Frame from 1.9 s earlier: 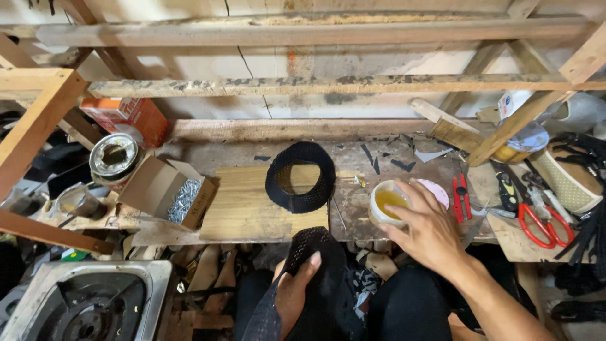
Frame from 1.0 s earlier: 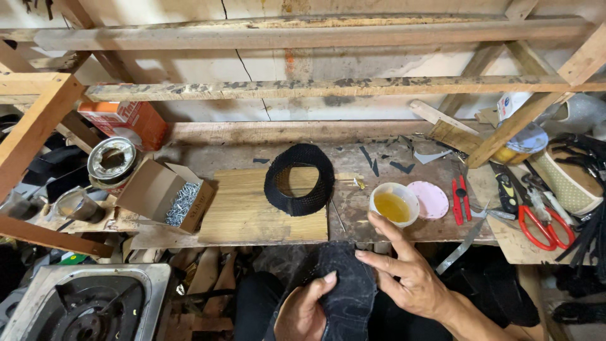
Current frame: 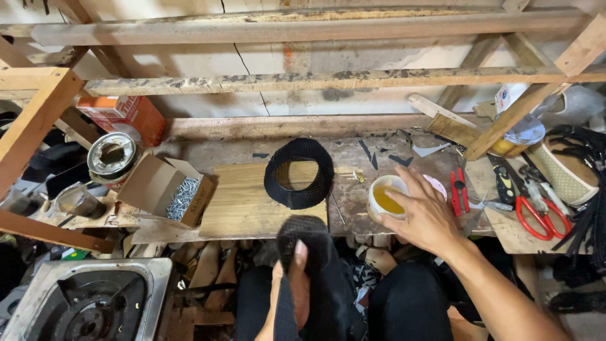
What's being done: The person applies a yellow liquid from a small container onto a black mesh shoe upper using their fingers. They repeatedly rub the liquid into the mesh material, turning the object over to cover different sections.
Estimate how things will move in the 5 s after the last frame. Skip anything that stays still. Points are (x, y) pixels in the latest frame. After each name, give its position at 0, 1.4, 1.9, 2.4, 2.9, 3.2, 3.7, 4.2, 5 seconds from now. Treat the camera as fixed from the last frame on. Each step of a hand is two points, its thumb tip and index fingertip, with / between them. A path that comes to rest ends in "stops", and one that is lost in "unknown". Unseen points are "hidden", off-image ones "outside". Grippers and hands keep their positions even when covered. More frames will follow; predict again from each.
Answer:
black mesh shoe upper: (317, 275) (338, 277) (337, 276) (328, 270) (328, 265) (328, 267) (335, 273) (333, 272) (330, 271)
left hand: (299, 244)/(309, 249) (335, 273)/(346, 260) (333, 261)/(346, 247) (318, 251)/(330, 248) (321, 255)/(334, 258) (318, 252)/(329, 261) (335, 256)/(351, 253) (338, 263)/(355, 263) (324, 254)/(325, 271)
right hand: (383, 219)/(387, 190) (380, 270)/(361, 258) (378, 263)/(365, 257) (366, 280)/(359, 254) (376, 227)/(387, 200) (392, 215)/(405, 221) (377, 279)/(360, 260) (378, 272)/(362, 258) (364, 296)/(358, 263)

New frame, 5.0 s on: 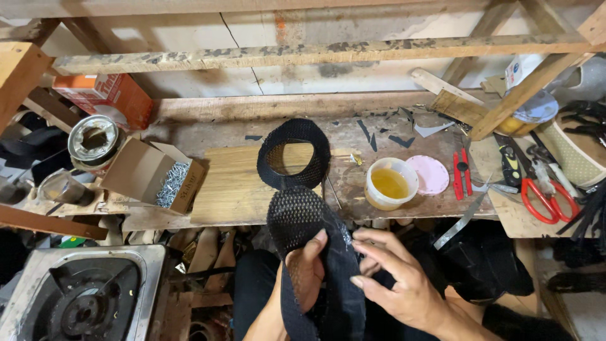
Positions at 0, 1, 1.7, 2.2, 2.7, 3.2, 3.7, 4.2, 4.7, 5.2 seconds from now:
black mesh shoe upper: (327, 256) (319, 248) (318, 248) (293, 251) (302, 242) (310, 240) (315, 245) (298, 227) (309, 232) (296, 231)
left hand: (320, 239)/(322, 255) (330, 240)/(320, 262) (333, 237)/(329, 256) (332, 249)/(342, 250) (321, 240)/(329, 240) (338, 245)/(350, 246) (343, 245)/(350, 239) (329, 246)/(337, 247) (337, 249)/(345, 246) (330, 242)/(338, 237)
right hand: (360, 281)/(354, 249) (373, 274)/(359, 250) (377, 269)/(359, 263) (369, 241)/(367, 217) (383, 207)/(391, 200) (370, 257)/(353, 239) (361, 269)/(364, 229) (391, 203)/(403, 200) (363, 265)/(346, 246) (367, 266)/(354, 259)

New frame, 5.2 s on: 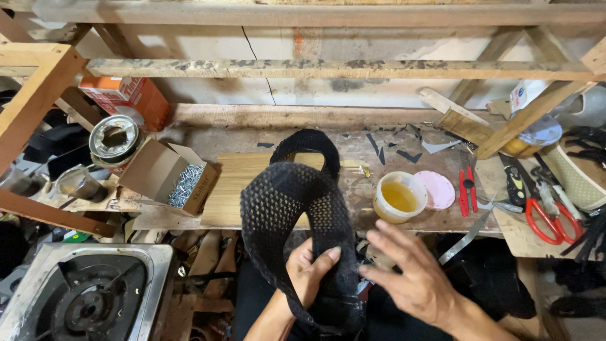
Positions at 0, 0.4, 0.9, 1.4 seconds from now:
black mesh shoe upper: (303, 239) (294, 258) (297, 249) (292, 251)
left hand: (335, 251)/(343, 246) (335, 248)/(343, 239) (340, 247)/(349, 237) (339, 247)/(349, 232)
right hand: (372, 276)/(360, 268) (398, 219)/(407, 208) (370, 300)/(351, 282) (378, 289)/(358, 275)

